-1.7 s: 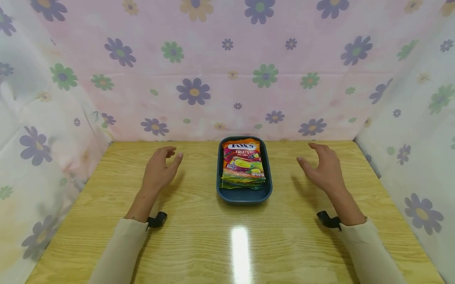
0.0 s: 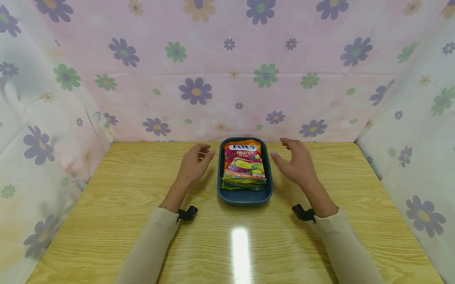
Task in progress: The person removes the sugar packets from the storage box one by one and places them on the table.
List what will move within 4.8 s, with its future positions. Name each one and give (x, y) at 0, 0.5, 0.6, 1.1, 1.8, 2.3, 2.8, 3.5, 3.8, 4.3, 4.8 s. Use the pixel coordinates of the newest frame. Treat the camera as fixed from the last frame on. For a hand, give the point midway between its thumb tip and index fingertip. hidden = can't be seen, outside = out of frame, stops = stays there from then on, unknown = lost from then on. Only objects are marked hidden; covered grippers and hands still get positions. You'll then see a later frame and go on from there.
right hand: (272, 147) (264, 147) (263, 147) (255, 147) (246, 153) (247, 158) (246, 155) (249, 149) (246, 149) stops

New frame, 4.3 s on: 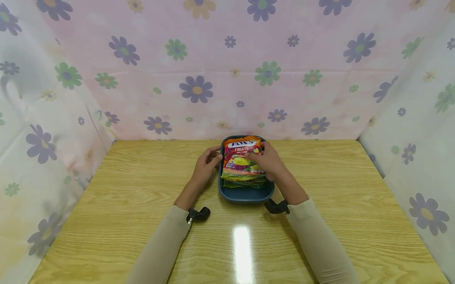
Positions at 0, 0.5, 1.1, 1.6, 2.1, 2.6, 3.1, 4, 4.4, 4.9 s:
orange and pink Fox's Fruits candy packet: (242, 156) (243, 156) (249, 154) (256, 150) (265, 147) (274, 145) (282, 145) (291, 146) (292, 148) (292, 151)
right hand: (247, 148) (247, 150) (254, 146) (262, 142) (271, 139) (280, 136) (288, 135) (296, 137) (296, 139) (297, 142)

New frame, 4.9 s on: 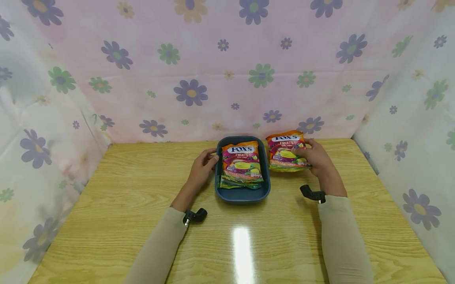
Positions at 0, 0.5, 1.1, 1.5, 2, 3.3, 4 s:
right hand: (292, 142) (291, 145) (291, 147) (294, 148) (298, 144) (279, 133) (261, 141)

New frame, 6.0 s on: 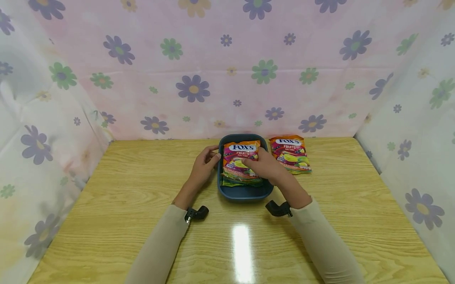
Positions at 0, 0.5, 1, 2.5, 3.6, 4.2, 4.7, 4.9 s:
orange and pink Fox's Fruits candy packet: (242, 160) (242, 158) (242, 160) (241, 157) (244, 154) (251, 150) (260, 147) (263, 145)
right hand: (241, 157) (244, 155) (243, 155) (245, 153) (250, 150) (256, 145) (264, 142) (267, 141)

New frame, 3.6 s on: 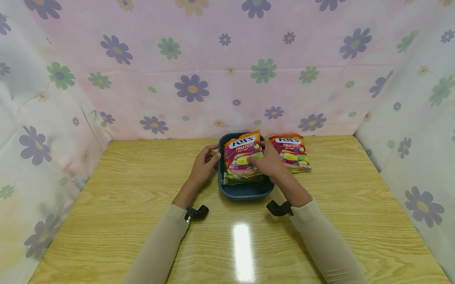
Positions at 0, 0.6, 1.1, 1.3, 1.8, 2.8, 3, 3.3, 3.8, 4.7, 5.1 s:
orange and pink Fox's Fruits candy packet: (244, 153) (251, 149) (260, 146) (263, 145) (273, 141) (294, 136) (298, 136) (303, 136) (312, 137) (325, 142) (329, 144)
right hand: (249, 150) (256, 144) (264, 141) (267, 140) (276, 137) (298, 132) (302, 131) (307, 131) (316, 133) (329, 137) (334, 139)

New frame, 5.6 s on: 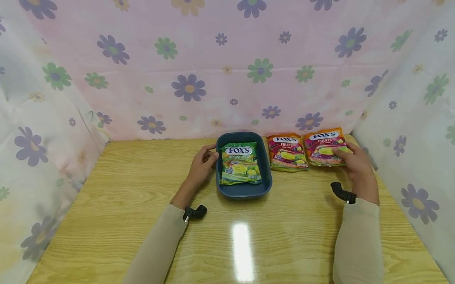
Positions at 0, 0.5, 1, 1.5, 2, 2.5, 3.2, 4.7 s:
right hand: (332, 143) (332, 146) (335, 148) (339, 144) (337, 134) (325, 126) (309, 122) (268, 132)

